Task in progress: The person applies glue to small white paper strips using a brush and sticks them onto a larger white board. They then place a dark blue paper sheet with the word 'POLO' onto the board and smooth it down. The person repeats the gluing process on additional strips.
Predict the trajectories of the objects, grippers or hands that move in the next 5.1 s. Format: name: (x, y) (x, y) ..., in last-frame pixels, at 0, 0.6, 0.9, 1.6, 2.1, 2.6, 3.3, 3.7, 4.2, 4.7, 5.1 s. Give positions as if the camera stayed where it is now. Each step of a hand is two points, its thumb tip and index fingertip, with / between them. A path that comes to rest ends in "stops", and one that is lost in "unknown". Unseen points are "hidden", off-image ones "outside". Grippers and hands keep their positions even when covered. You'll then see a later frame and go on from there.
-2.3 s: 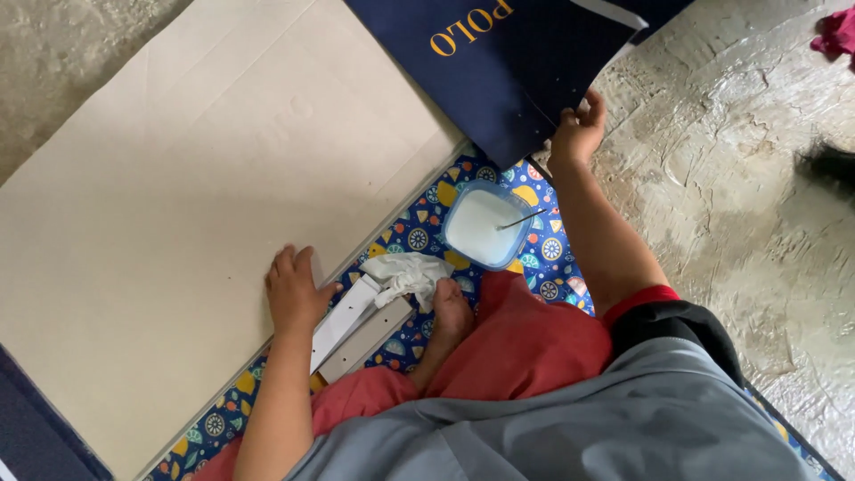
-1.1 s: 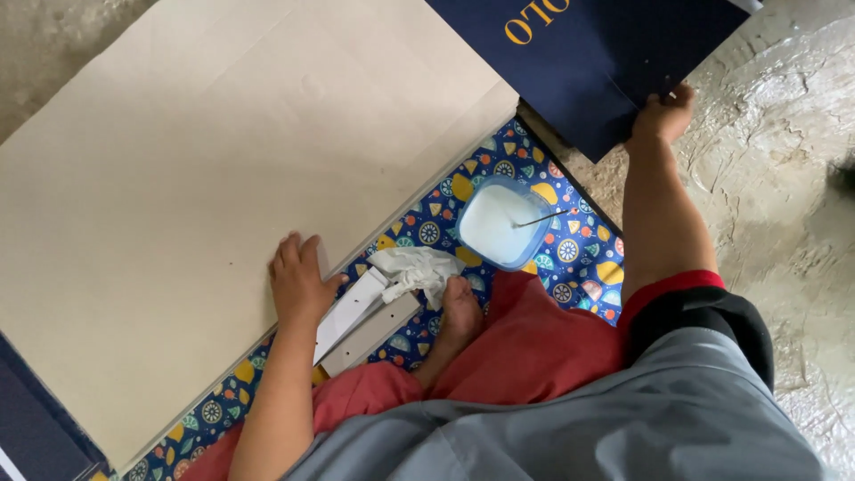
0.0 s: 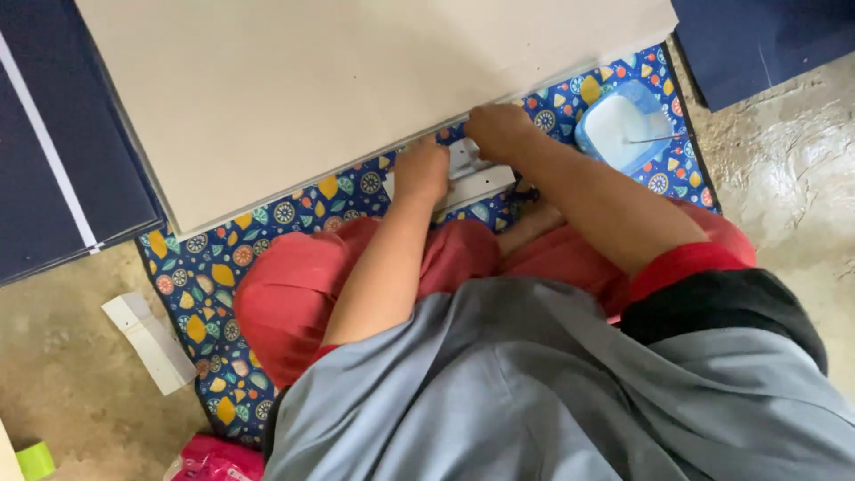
white paper strip with holes: (457, 156) (462, 162) (459, 159) (479, 149) (520, 131) (537, 124) (540, 127) (542, 128) (543, 126) stops
thin glue brush: (653, 139) (653, 139) (653, 139) (653, 139) (653, 139) (641, 126) (639, 128) (634, 132) (612, 128) (611, 116) (607, 112)
left hand: (444, 168)/(441, 158) (448, 174)/(446, 161) (431, 169)/(434, 168) (464, 157)/(463, 173) (493, 168)/(493, 144) (517, 159)/(516, 142) (519, 161)/(518, 144) (522, 161)/(521, 144) stops
right hand: (485, 159)/(479, 137) (498, 148)/(502, 137) (499, 138)/(493, 136) (529, 105)/(526, 99) (674, 132)/(695, 141) (640, 101)/(646, 87) (656, 125)/(643, 122) (632, 131)/(638, 126) (617, 127)/(614, 122) (618, 114)/(618, 110) (615, 113)/(613, 108)

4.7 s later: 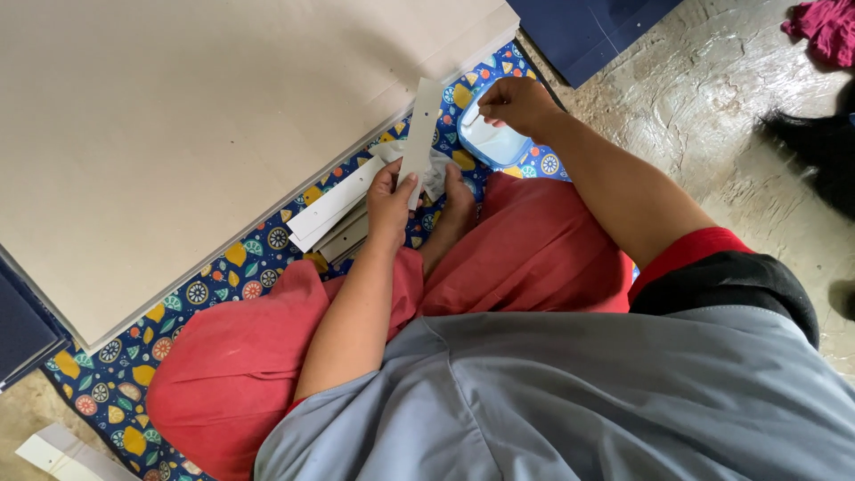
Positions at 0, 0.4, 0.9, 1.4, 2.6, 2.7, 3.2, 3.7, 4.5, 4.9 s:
white paper strip with holes: (419, 140) (421, 140) (423, 143) (419, 142) (408, 116) (406, 121) (398, 111) (402, 115) stops
thin glue brush: (478, 116) (473, 113) (475, 102) (479, 123) (419, 138) (422, 132) (415, 148) (438, 102) (406, 168) (442, 122)
left hand: (412, 177)/(407, 161) (413, 178)/(406, 160) (410, 180)/(407, 157) (408, 184)/(404, 156) (380, 184)/(382, 135) (383, 185)/(385, 137) (382, 180)/(374, 132) (385, 180)/(381, 137) stops
right hand: (484, 112)/(483, 109) (482, 112)/(478, 107) (483, 94)/(478, 87) (484, 115)/(488, 118) (453, 124)/(463, 121) (455, 121)/(468, 117) (427, 160)/(438, 157) (460, 103)/(470, 102) (415, 175)/(424, 169) (462, 119)/(472, 123)

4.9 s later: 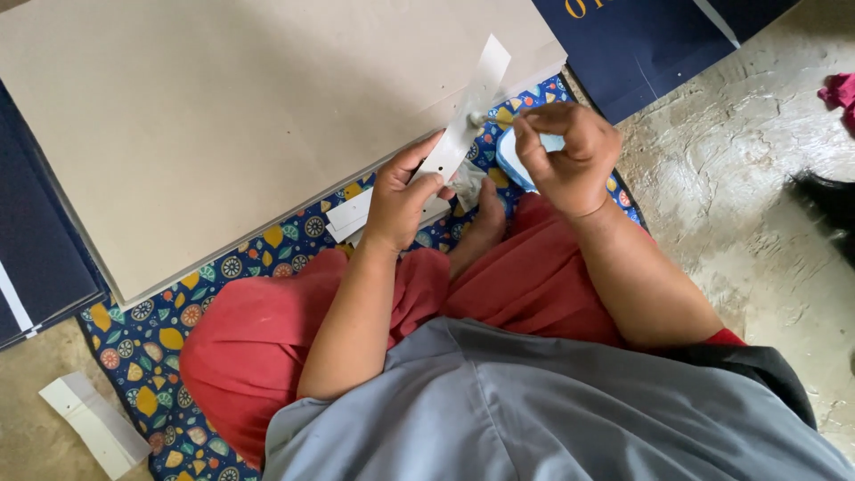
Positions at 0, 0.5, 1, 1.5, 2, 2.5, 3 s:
white paper strip with holes: (464, 118) (474, 121) (450, 116) (447, 135) (464, 138) (474, 107) (474, 110)
thin glue brush: (501, 122) (514, 111) (577, 97) (561, 152) (576, 153) stops
left hand: (443, 178)/(442, 132) (448, 181)/(448, 137) (427, 176)/(419, 135) (420, 180)/(410, 152) (413, 186)/(419, 156) (387, 148)/(425, 149) (399, 146)/(412, 141)
right hand: (521, 120)/(530, 125) (536, 111)/(544, 117) (609, 79)/(615, 85) (582, 127)/(598, 122) (523, 121)/(507, 79) (532, 66)/(530, 51) (537, 73)/(538, 57)

